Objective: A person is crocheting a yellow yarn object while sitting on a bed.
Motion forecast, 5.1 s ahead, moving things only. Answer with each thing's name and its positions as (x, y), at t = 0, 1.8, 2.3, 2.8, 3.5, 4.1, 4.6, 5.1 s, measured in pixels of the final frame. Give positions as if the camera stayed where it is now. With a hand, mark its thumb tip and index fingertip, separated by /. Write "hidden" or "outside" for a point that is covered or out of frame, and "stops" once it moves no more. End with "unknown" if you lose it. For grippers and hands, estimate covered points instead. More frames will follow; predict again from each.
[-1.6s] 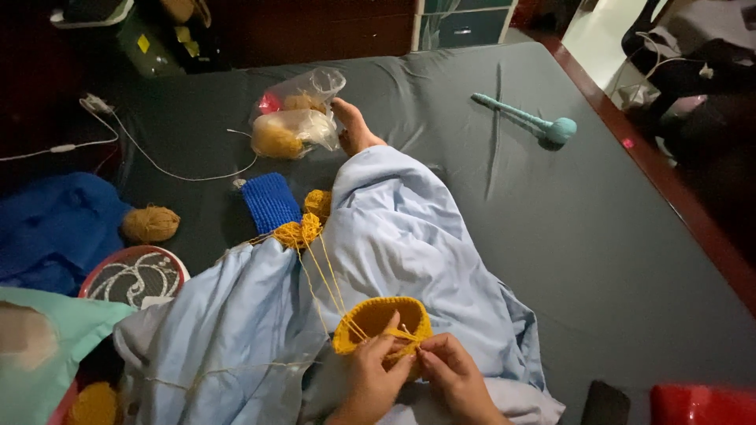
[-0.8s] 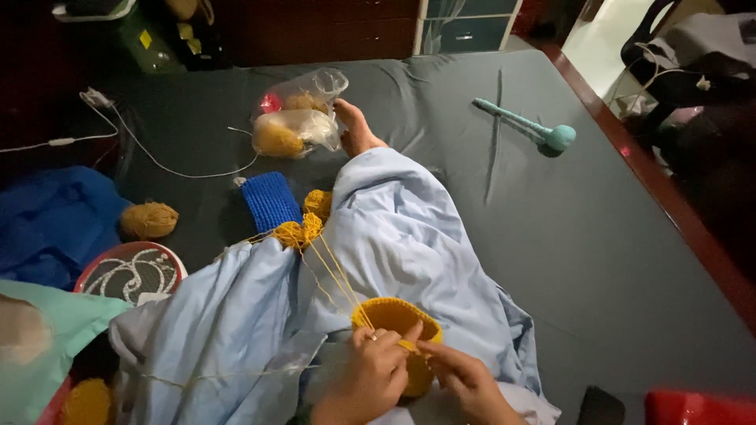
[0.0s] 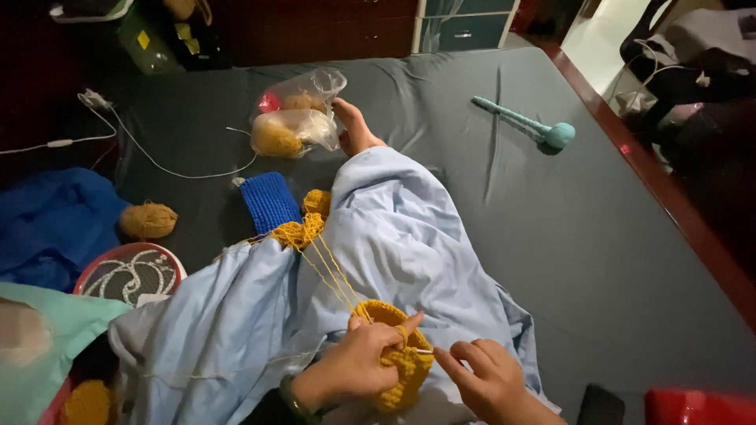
yellow crocheted pouch: (396, 352) (338, 347) (315, 342) (307, 331) (334, 334) (355, 345) (429, 345) (459, 357)
pink crochet hook: (430, 352) (322, 318) (251, 312) (227, 304) (276, 259) (350, 285) (444, 334) (466, 366)
left hand: (386, 371)/(380, 362) (301, 336)/(318, 329) (263, 333)/(280, 326) (249, 330)/(271, 323) (295, 290)/(299, 314) (328, 310)/(334, 327) (413, 334)/(431, 337) (430, 358)/(433, 357)
right hand: (456, 352)/(438, 350) outside unknown

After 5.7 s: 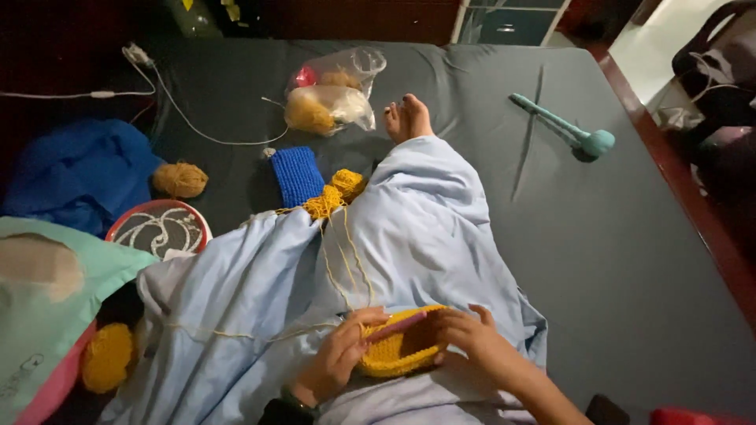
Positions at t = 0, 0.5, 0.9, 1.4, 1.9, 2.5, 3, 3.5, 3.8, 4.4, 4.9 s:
yellow crocheted pouch: (404, 342) (407, 345) (401, 349) (414, 323) (420, 288) (386, 289) (409, 289) (411, 287) (409, 285) (414, 286) (421, 323)
pink crochet hook: (396, 327) (438, 301) (415, 343) (429, 311) (442, 245) (427, 257) (455, 264) (457, 263) (458, 262) (464, 261) (445, 323)
tangled yellow yarn bundle: (323, 203) (323, 203) (323, 203) (321, 227) (302, 278) (298, 289) (302, 287) stops
left hand: (365, 339)/(390, 322) (396, 340)/(407, 325) (392, 323)/(417, 316) (264, 283)/(266, 250) (61, 231)/(64, 205) (78, 257)/(85, 254) (364, 315)/(360, 291) (336, 210)/(335, 214) (338, 209)/(334, 222) (404, 235)/(403, 234) (407, 299)/(424, 290)
right hand: (437, 356)/(434, 344) (431, 326)/(396, 304) (412, 377)/(427, 349) (444, 323)/(440, 326) (436, 263)/(464, 258) (425, 274)/(426, 276) (450, 265)/(451, 276) (469, 256)/(451, 273) (468, 256)/(450, 275) (471, 256)/(450, 277) (442, 331)/(441, 325)

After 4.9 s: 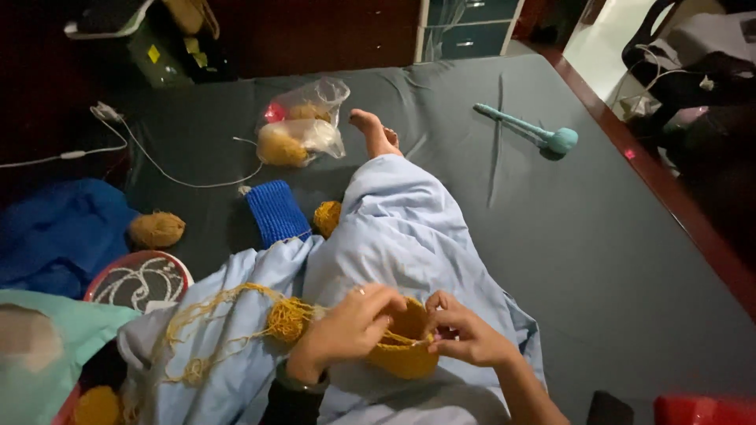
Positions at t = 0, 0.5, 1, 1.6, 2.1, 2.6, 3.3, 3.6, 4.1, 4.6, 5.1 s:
yellow crocheted pouch: (405, 342) (399, 352) (392, 334) (390, 333) (398, 343) (398, 341) (395, 333) (394, 337) (408, 333) (411, 335) (415, 351)
pink crochet hook: (430, 339) (410, 342) (411, 325) (410, 340) (415, 356) (419, 351) (421, 347) (417, 352) (430, 363) stops
left hand: (387, 321)/(404, 309) (394, 327)/(406, 310) (355, 345)/(373, 333) (408, 357)/(402, 312) (395, 361)/(402, 319) (407, 359)/(408, 321) (417, 361)/(400, 325) (417, 362)/(408, 322) (410, 368)/(422, 334) (431, 373)/(429, 333) (419, 366)/(422, 323)
right hand: (428, 347)/(426, 342) (418, 348)/(412, 346) (424, 338)/(429, 332) (425, 349)/(411, 334) (436, 358)/(415, 353) (456, 362)/(422, 353) (426, 360)/(431, 361) (433, 365)/(431, 360) (449, 373)/(438, 351) (442, 362)/(439, 355) (448, 366)/(443, 358)

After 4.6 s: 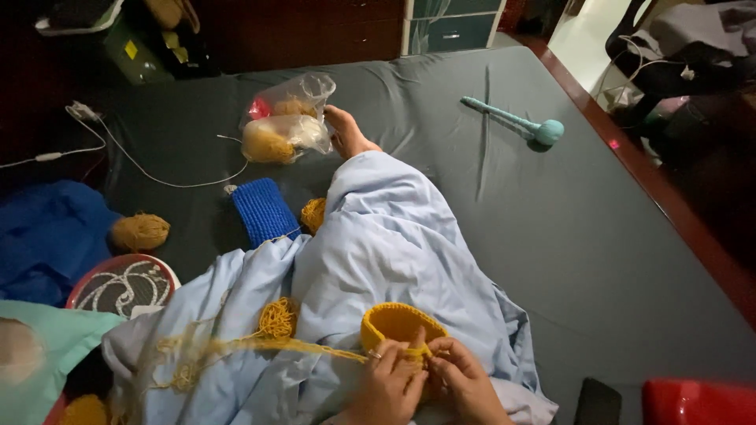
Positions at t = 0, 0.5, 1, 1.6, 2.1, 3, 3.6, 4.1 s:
yellow crocheted pouch: (402, 334) (406, 350) (408, 350) (402, 356) (396, 359) (378, 325) (380, 331) (395, 330)
pink crochet hook: (426, 359) (423, 357) (436, 357) (435, 382) (414, 367) (414, 339) (420, 350) (417, 348)
left hand: (422, 371)/(418, 332) (409, 365)/(412, 322) (402, 373)/(425, 337) (411, 389)/(443, 336) (394, 376)/(398, 360) (404, 349)/(396, 325) (387, 349)/(406, 320) (406, 363)/(410, 324)
right hand: (433, 360)/(430, 353) (438, 363)/(433, 356) (461, 362)/(448, 358) (447, 385)/(444, 378) (437, 373)/(415, 365) (415, 346)/(416, 346) (439, 360)/(436, 359) (429, 362)/(420, 352)

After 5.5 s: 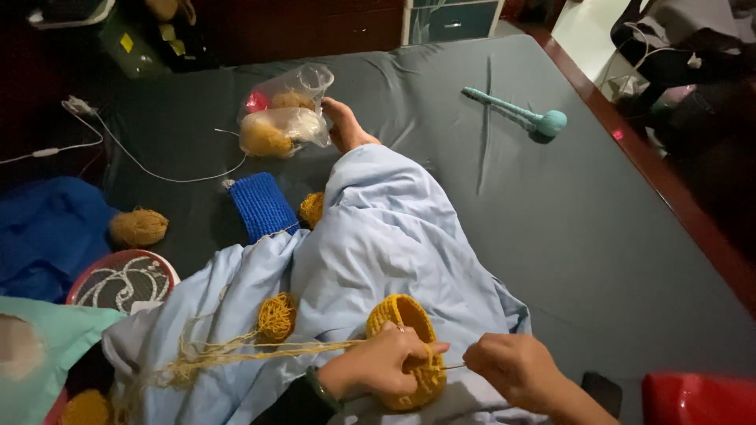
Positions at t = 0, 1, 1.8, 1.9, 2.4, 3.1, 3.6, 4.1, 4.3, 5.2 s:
yellow crocheted pouch: (405, 351) (378, 333) (376, 326) (378, 328) (382, 326) (393, 335) (397, 344) (390, 346) (380, 344) (384, 327)
pink crochet hook: (455, 366) (413, 346) (407, 337) (413, 342) (408, 332) (418, 342) (422, 360) (401, 350) (410, 348) (398, 335)
left hand: (407, 380)/(422, 370) (396, 353)/(407, 314) (381, 346)/(369, 345) (380, 342)/(387, 322) (409, 353)/(394, 304) (382, 363)/(403, 334) (387, 377)/(417, 354) (383, 358)/(389, 351) (387, 357)/(386, 345) (393, 344)/(394, 304)
right hand: (470, 358)/(470, 363) (447, 353)/(411, 346) (426, 345)/(417, 339) (432, 349)/(423, 343) (421, 346)/(413, 341) (439, 348)/(428, 341) (438, 361)/(429, 354) (426, 351)/(404, 349) (440, 347)/(411, 350) (421, 346)/(416, 340)

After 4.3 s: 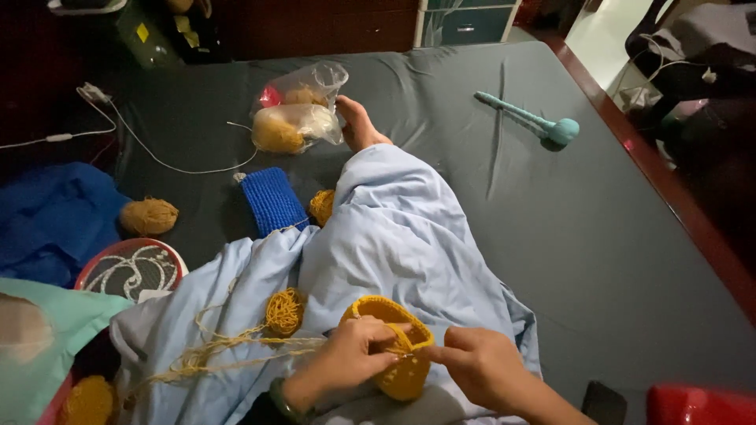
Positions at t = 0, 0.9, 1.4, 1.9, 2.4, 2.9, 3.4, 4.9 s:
yellow crocheted pouch: (391, 345) (394, 328) (395, 333) (402, 330) (397, 340) (406, 353) (396, 348) (393, 331)
pink crochet hook: (421, 351) (407, 337) (414, 345) (415, 339) (425, 348) (418, 364) (404, 354) (413, 341)
left hand: (398, 358)/(397, 347) (403, 345)/(404, 305) (404, 353)/(414, 345) (405, 354)/(404, 295) (384, 365)/(422, 328) (393, 375)/(408, 365) (388, 361)/(376, 361) (391, 344)/(408, 324)
right hand: (450, 351)/(422, 353) (430, 349)/(425, 343) (443, 364)/(420, 340) (436, 350)/(431, 344) (446, 357)/(434, 350) (437, 367)/(420, 350) (427, 357)/(407, 354) (440, 356)/(419, 339)

